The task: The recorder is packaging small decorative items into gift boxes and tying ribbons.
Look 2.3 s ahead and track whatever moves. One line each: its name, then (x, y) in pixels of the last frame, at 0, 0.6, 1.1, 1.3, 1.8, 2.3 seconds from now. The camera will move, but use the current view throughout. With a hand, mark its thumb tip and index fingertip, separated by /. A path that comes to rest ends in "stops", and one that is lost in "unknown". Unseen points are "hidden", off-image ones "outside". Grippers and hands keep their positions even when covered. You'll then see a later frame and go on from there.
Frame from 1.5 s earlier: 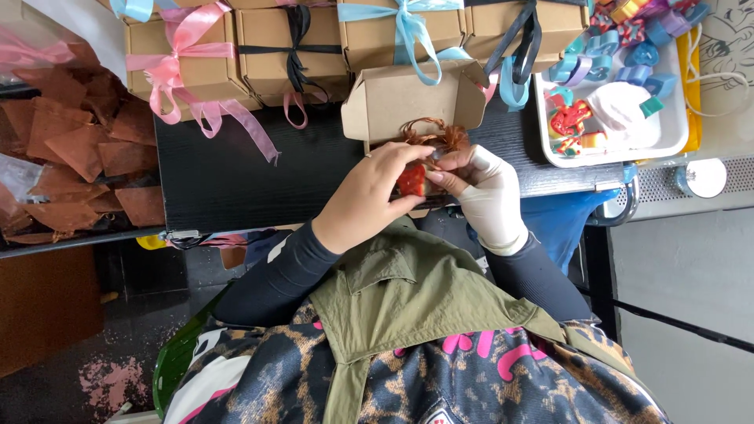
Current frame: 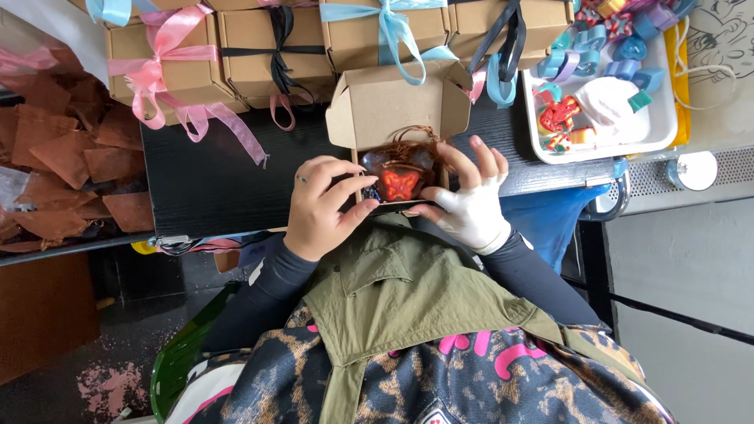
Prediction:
left hand: (377, 201)/(370, 177) (388, 210)/(327, 136) (387, 205)/(330, 131) (386, 206)/(331, 133) (387, 209)/(331, 133) (388, 206)/(313, 128)
right hand: (410, 211)/(425, 194) (431, 188)/(455, 163) (409, 207)/(416, 191) (416, 214)/(425, 198) (458, 164)/(471, 151) (425, 184)/(442, 150)

